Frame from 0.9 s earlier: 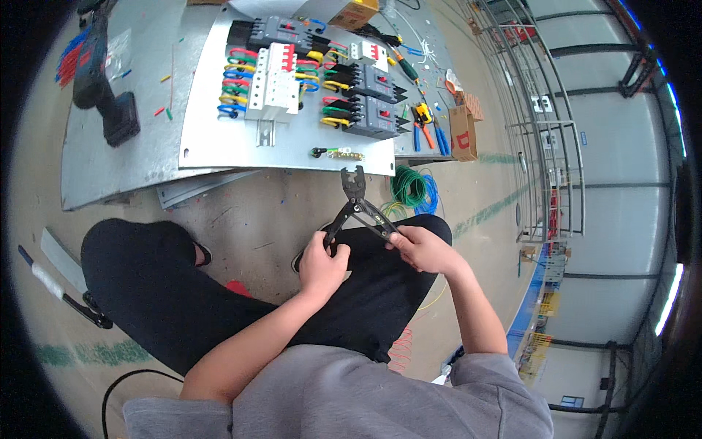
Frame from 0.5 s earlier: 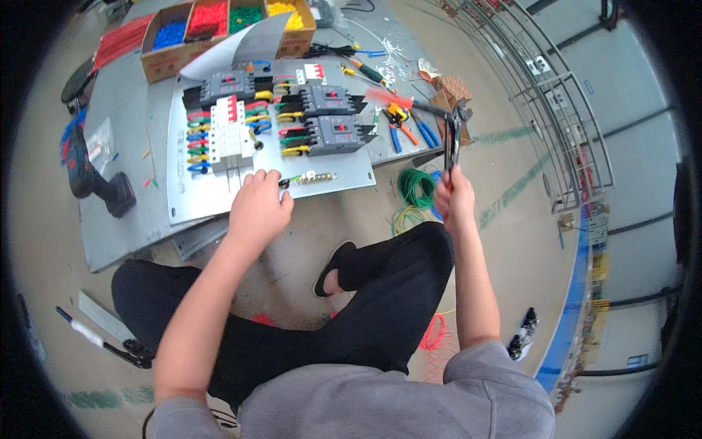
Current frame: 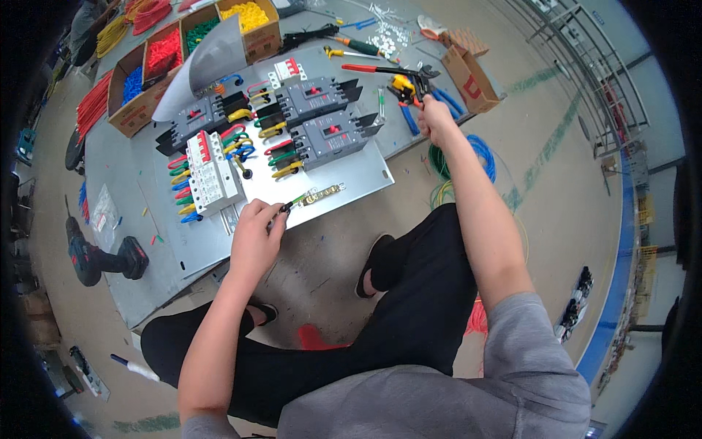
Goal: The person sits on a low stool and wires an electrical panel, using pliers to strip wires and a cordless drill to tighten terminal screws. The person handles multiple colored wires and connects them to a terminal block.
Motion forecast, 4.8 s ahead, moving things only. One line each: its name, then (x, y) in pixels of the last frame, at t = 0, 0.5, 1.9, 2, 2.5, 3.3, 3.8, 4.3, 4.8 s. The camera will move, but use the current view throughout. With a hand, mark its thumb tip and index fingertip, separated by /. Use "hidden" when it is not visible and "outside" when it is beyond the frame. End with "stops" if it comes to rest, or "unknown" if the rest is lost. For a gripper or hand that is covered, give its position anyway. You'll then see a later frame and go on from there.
left hand: (283, 217)/(280, 210) (288, 213)/(286, 203) (290, 208)/(290, 212) (292, 204)/(294, 214) (295, 213)/(292, 202) (283, 215)/(278, 215) (283, 213)/(276, 217) (148, 238)/(117, 231) (92, 246)/(76, 241)
right hand: (424, 93)/(417, 108) (407, 94)/(411, 98) (312, 194)/(313, 196) (311, 193)/(312, 195) (312, 193)/(314, 193) (316, 198)/(314, 193) (317, 198)/(318, 195) (303, 199)/(307, 196) (192, 286)/(181, 273)

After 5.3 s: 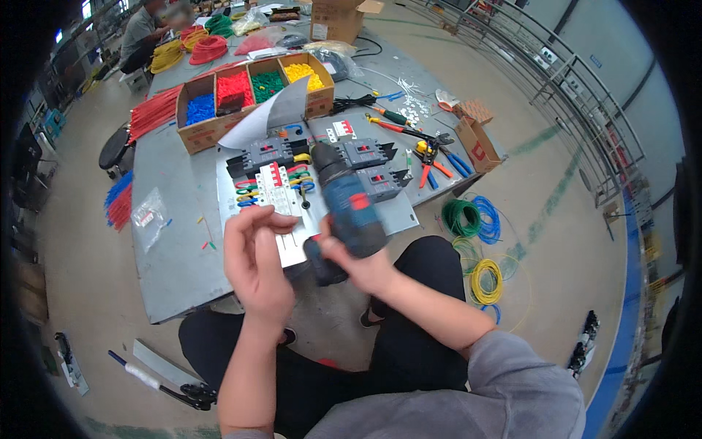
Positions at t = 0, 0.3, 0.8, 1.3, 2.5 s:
cordless drill: (346, 219) (451, 176) (437, 203) (419, 192) (407, 184)
left hand: (277, 225)/(276, 206) (360, 233)/(350, 216) (366, 235)/(356, 228) (359, 234)/(349, 233) (363, 231)/(357, 225)
right hand: (323, 243)/(327, 222) (433, 192)/(433, 177) (433, 218)/(433, 210) (413, 213)/(417, 200) (403, 209)/(414, 198)

